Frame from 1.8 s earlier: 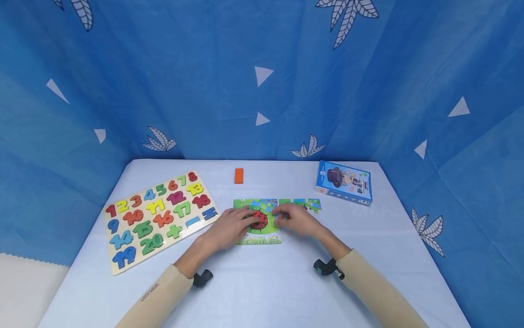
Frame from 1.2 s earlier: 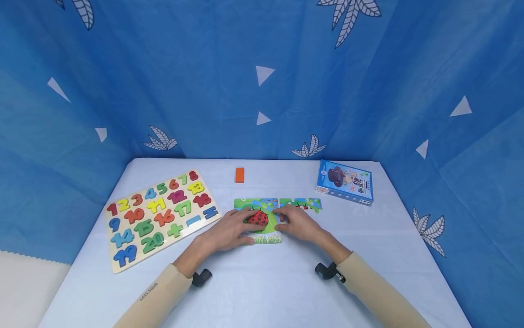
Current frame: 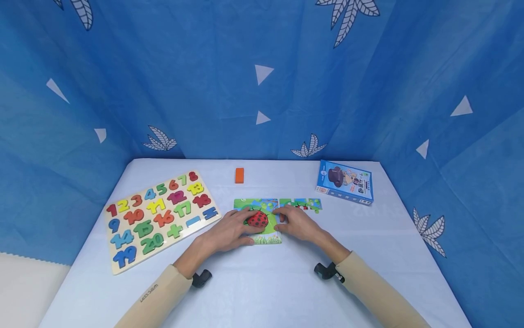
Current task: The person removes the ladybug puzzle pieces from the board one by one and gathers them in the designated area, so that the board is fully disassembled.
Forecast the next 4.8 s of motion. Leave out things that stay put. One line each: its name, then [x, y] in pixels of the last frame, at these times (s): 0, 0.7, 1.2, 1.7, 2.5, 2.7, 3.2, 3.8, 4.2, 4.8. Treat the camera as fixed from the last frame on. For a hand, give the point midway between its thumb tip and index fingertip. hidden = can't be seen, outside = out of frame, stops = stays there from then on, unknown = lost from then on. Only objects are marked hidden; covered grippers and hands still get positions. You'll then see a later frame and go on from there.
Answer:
red and green puzzle edge piece: [271, 219] [271, 219] [271, 219] [271, 218] [270, 218] [270, 218] [285, 218] [314, 221] [319, 218] [318, 217]

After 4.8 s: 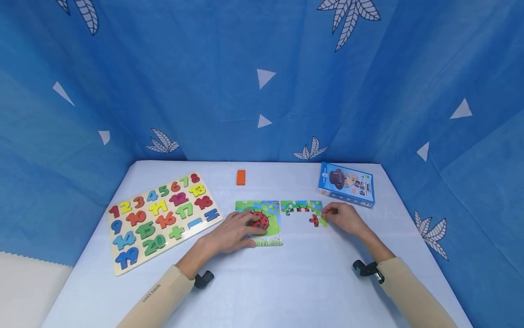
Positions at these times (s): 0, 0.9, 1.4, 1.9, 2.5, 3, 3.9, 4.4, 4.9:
right hand: [324, 216] [325, 217] [325, 217] [325, 217] [325, 217] [321, 211] [269, 221] [258, 221] [257, 221]

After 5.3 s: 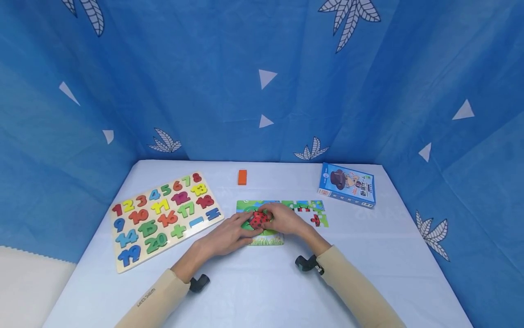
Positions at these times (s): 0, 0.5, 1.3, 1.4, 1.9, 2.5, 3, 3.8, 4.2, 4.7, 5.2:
red spotted puzzle center piece: [259, 219] [258, 218] [257, 219] [257, 219] [257, 219] [278, 217] [299, 220] [305, 220] stops
right hand: [258, 220] [258, 219] [258, 215] [258, 215] [258, 213] [277, 210] [298, 213] [305, 213] stops

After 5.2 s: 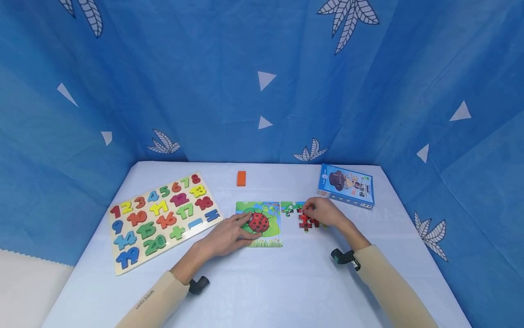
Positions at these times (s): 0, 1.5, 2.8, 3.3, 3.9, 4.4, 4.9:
green puzzle edge piece with ladybug face: hidden hidden [244, 221] [244, 221] [244, 221] [244, 220] [266, 213]
right hand: [304, 214] [303, 218] [253, 222] [248, 223] [249, 222] [249, 223] [271, 212]

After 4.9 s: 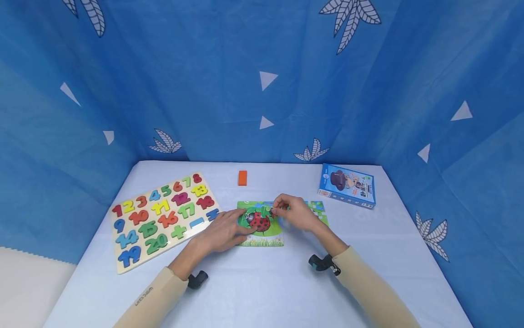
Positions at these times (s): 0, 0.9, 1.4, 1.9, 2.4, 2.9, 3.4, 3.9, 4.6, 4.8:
green puzzle edge piece with ladybug face: [267, 212] [289, 218] stops
right hand: [272, 211] [293, 218] [292, 218] [293, 219] [293, 219] [293, 219] [293, 219] [278, 233] [274, 236] [273, 236]

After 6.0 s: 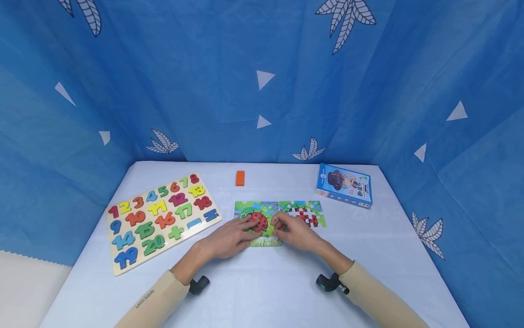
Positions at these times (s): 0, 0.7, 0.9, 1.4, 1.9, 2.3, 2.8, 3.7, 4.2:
green and white puzzle corner piece: [274, 234] [297, 230] [310, 234] [323, 235] stops
right hand: [272, 232] [299, 227] [312, 230] [326, 231] [323, 231] [322, 231] [322, 232] [282, 227] [261, 239]

